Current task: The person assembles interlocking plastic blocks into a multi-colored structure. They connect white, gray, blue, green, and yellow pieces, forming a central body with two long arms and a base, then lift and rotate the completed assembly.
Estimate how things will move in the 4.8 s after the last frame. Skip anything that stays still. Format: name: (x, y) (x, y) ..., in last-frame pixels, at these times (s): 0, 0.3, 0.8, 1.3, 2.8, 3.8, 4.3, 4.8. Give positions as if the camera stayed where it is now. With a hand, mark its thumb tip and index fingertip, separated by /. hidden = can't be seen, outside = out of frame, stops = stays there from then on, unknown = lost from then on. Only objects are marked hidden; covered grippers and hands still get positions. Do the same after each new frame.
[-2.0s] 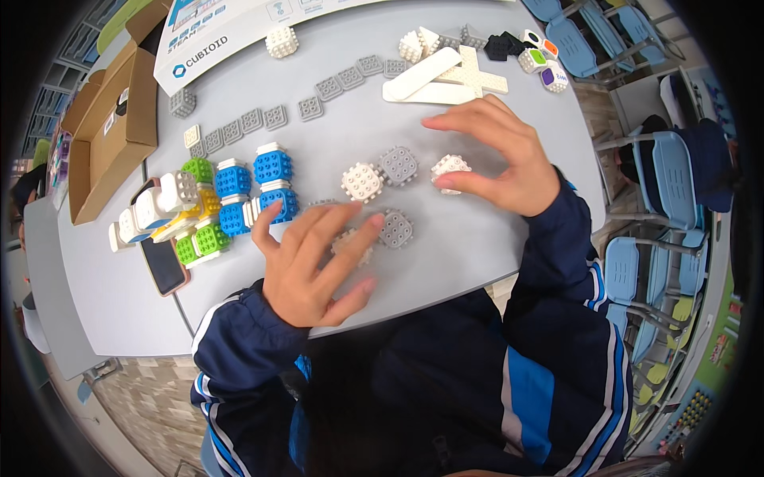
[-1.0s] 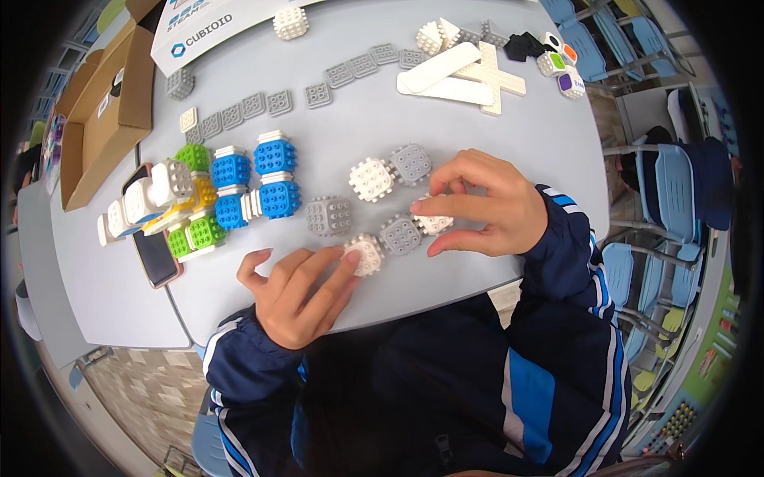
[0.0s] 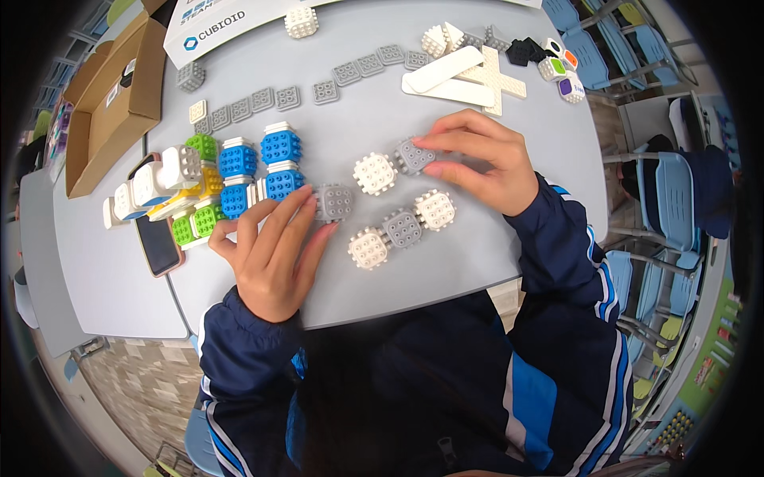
long white flat strip: (443, 69) (443, 69) (443, 69) (443, 69) (443, 69) (433, 71) (389, 164) (372, 174)
left hand: (320, 233)/(309, 209) (329, 232)/(312, 229) (335, 226)/(322, 221) (320, 264)/(301, 243) (351, 271)/(339, 246) (318, 175)/(315, 134) (337, 224)/(315, 163) (342, 217)/(352, 186)
right hand: (436, 171)/(421, 143) (430, 175)/(415, 146) (423, 172)/(406, 144) (454, 194)/(449, 135) (444, 236)/(426, 187) (460, 72)/(447, 63) (438, 158)/(416, 147) (426, 182)/(413, 148)

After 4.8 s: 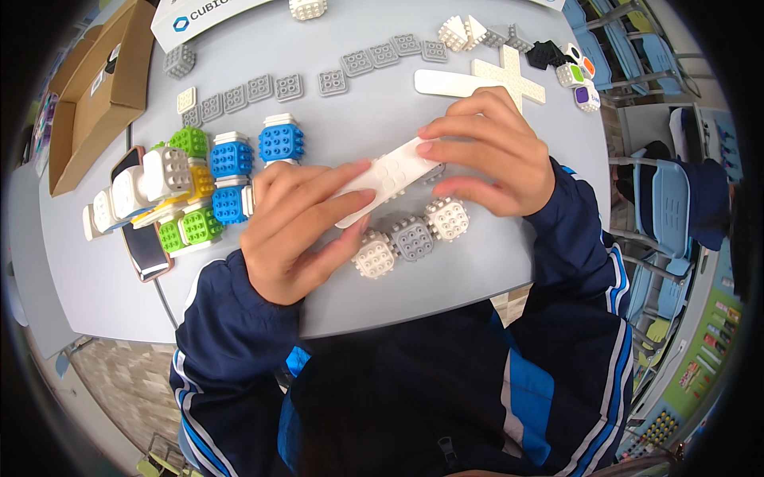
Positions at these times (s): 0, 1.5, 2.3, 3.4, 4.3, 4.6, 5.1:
white studded cube: (384, 179) (384, 179) (384, 179) (384, 179) (369, 171) (372, 145) (388, 132)
gray studded cube: (427, 172) hidden (440, 178) (435, 186) (475, 103) (450, 124) (438, 134)
long white flat strip: (384, 179) (382, 173) (393, 130) (397, 152) (411, 102) (403, 139) (378, 150)
left hand: (349, 223)/(364, 192) (348, 210)/(348, 196) (337, 161)/(344, 142) (393, 221)/(382, 149) (377, 199)/(348, 98) (369, 174)/(376, 101) (382, 159)/(393, 111)
right hand: (442, 189)/(433, 153) (433, 189)/(422, 164) (439, 176)/(418, 111) (446, 227)/(421, 141) (481, 84)/(458, 77) (428, 138)/(426, 98) (422, 159)/(415, 110)

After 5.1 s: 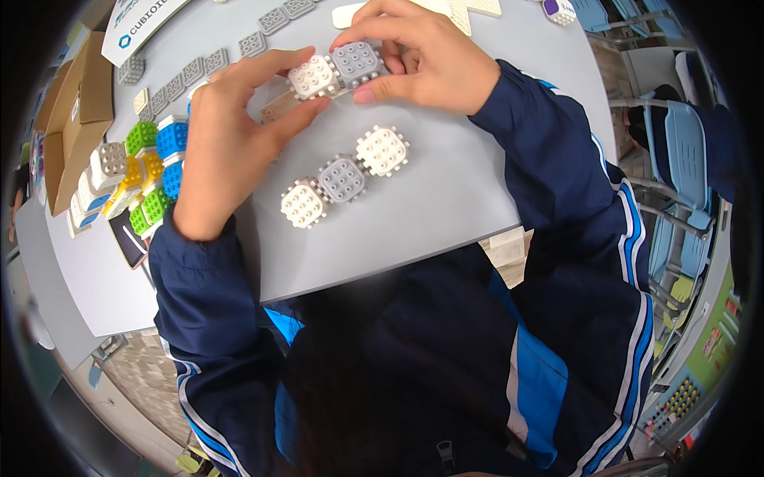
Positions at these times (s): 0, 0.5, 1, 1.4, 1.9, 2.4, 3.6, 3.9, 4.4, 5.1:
gray studded cube: (258, 154) (258, 154) (258, 154) (258, 154) (258, 154) (258, 154) (258, 154) (256, 151) (274, 104) (276, 109)
white studded cube: (313, 78) (303, 85) (304, 83) (300, 77) (298, 74) (294, 79) (318, 64) (322, 65) (315, 72) (319, 76)
gray studded cube: (356, 63) (350, 64) (349, 62) (343, 59) (339, 56) (335, 59) (359, 48) (364, 47) (358, 54) (361, 57)
long white flat strip: (308, 98) (304, 101) (305, 100) (306, 103) (307, 106) (307, 109) (316, 86) (319, 85) (315, 93) (313, 98)
left hand: (308, 105)/(308, 55) (298, 115)/(300, 64) (300, 110)/(300, 63) (297, 103)/(295, 59) (291, 95)/(287, 58) (283, 107)/(282, 65) (295, 120)/(275, 38) (258, 178)/(246, 134) (284, 122)/(260, 92) (284, 132)/(260, 100)
right hand: (354, 96)/(336, 49) (358, 98)/(340, 50) (356, 101)/(340, 49) (350, 90)/(334, 43) (345, 77)/(326, 40) (346, 81)/(327, 41) (341, 82)/(328, 44) (342, 81)/(331, 43) (339, 88)/(329, 50) (341, 97)/(333, 56)

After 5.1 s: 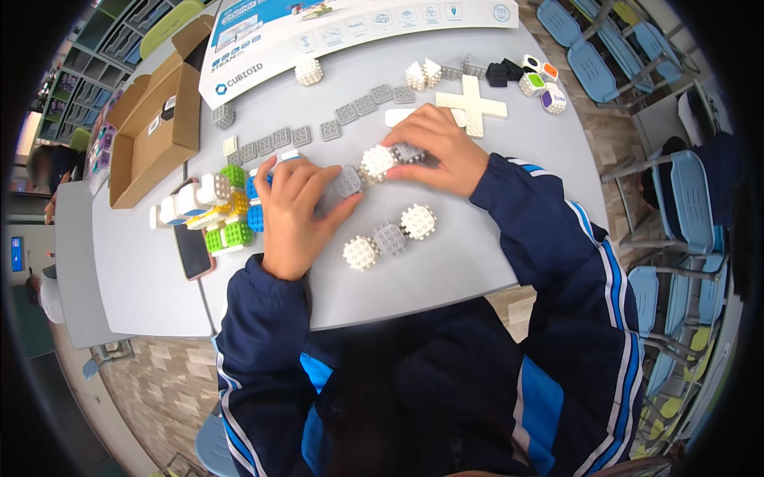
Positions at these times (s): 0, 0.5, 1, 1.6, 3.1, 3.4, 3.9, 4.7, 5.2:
gray studded cube: (346, 181) (346, 183) (348, 186) (346, 188) (353, 182) (354, 176) (353, 173) (351, 173) (362, 171)
white studded cube: (378, 162) (375, 162) (378, 163) (379, 168) (381, 178) (382, 173) (379, 162) (375, 146) (384, 86)
gray studded cube: (408, 151) (407, 154) (409, 155) (409, 167) (409, 172) (409, 168) hidden hidden (398, 127)
long white flat strip: (372, 178) (374, 180) (377, 184) (378, 187) (382, 191) (381, 186) (384, 179) (386, 172) (388, 145)
left hand: (349, 199)/(336, 172) (347, 205)/(336, 171) (349, 211)/(341, 172) (353, 210)/(342, 175) (349, 199)/(345, 172) (347, 194)/(345, 161) (347, 190)/(346, 158) (351, 187)/(346, 158) (347, 173)/(358, 150)
right hand: (392, 180)/(389, 148) (400, 183)/(392, 150) (399, 189)/(392, 154) (400, 196)/(382, 157) (384, 193)/(387, 162) (384, 188)/(388, 156) (382, 168)/(382, 143) (379, 154)/(377, 119) (386, 98)/(389, 71)

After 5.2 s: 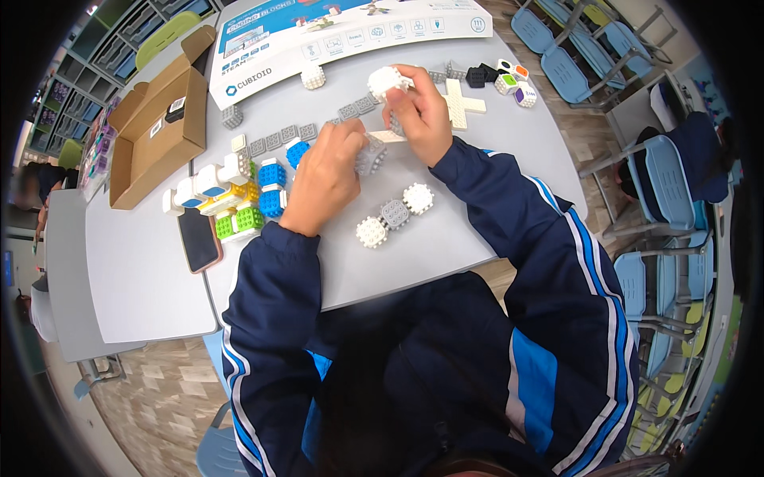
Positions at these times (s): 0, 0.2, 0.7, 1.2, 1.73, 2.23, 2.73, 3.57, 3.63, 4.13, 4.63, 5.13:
gray studded cube: (369, 154) (373, 128) (404, 91) (340, 181) (342, 194) (339, 198) (340, 197) (340, 197) (340, 197) (340, 199) (320, 206) (315, 207)
white studded cube: (387, 83) (395, 66) (478, 44) (374, 156) (364, 171) (363, 178) (363, 178) (363, 178) (363, 178) (363, 178) hidden hidden
gray studded cube: (396, 119) (401, 106) (402, 126) (402, 147) (395, 155) (391, 158) (393, 152) stops
long white flat strip: (387, 136) (399, 126) (425, 106) (405, 107) (405, 107) (405, 107) (404, 114) (416, 110) (413, 111) (419, 110) stops
small gray square connector plate: hidden hidden hidden hidden (372, 95) (372, 95) (372, 95) (372, 95) (372, 95) (378, 102) (330, 191) (320, 190)
left hand: (351, 162)/(363, 138) (346, 138)/(365, 116) (408, 107)/(394, 76) (345, 200)/(333, 167) (353, 223)/(335, 187) (349, 228)/(337, 195) (331, 203)/(322, 179) (345, 227)/(333, 193) (350, 232)/(336, 196) (348, 228)/(337, 193) (352, 260)/(317, 201) (344, 265)/(309, 206)
right hand: (385, 95)/(386, 75) (395, 67)/(398, 59) (471, 44)/(476, 40) (381, 174)/(368, 143) (396, 197)/(374, 159) (390, 194)/(385, 170) (416, 136)/(403, 124) (425, 124)/(414, 112) (416, 120)/(404, 105) (384, 109)/(381, 101) (354, 207)/(335, 187) (361, 241)/(325, 186)

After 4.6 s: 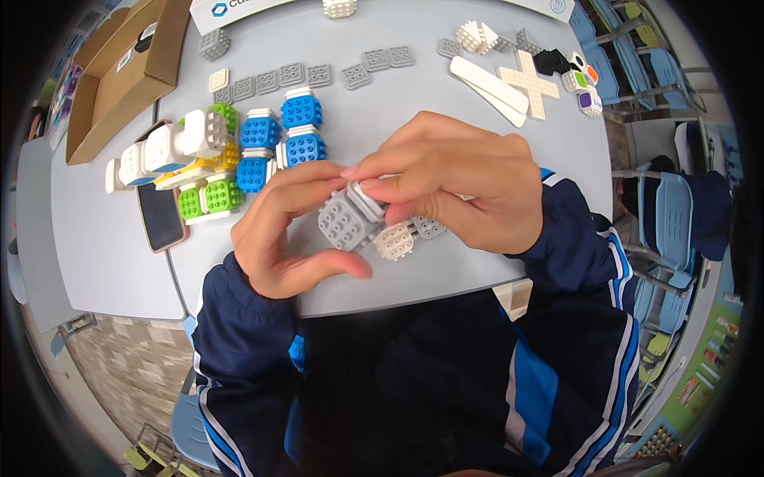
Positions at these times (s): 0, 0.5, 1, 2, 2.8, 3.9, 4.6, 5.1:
gray studded cube: (346, 222) (337, 226) (355, 230) (367, 221) (372, 228) (349, 214) (362, 231) (371, 241)
white studded cube: hidden hidden hidden hidden hidden (370, 147) (364, 173) (366, 190)
small gray square connector plate: (366, 200) (347, 193) (360, 197) (361, 191) (364, 201) (349, 188) (360, 207) (366, 220)
left hand: (369, 277)/(330, 191) (359, 285)/(317, 196) (368, 290)/(333, 206) (370, 285)/(333, 210) (369, 280)/(335, 211) (370, 265)/(309, 186) (380, 292)/(320, 209) (388, 308)/(328, 222)
right hand: (388, 214)/(368, 186) (386, 257)/(356, 185) (372, 257)/(361, 191) (370, 253)/(372, 190) (372, 264)/(375, 204) (389, 189)/(318, 147) (365, 241)/(338, 130) (345, 228)/(339, 151)

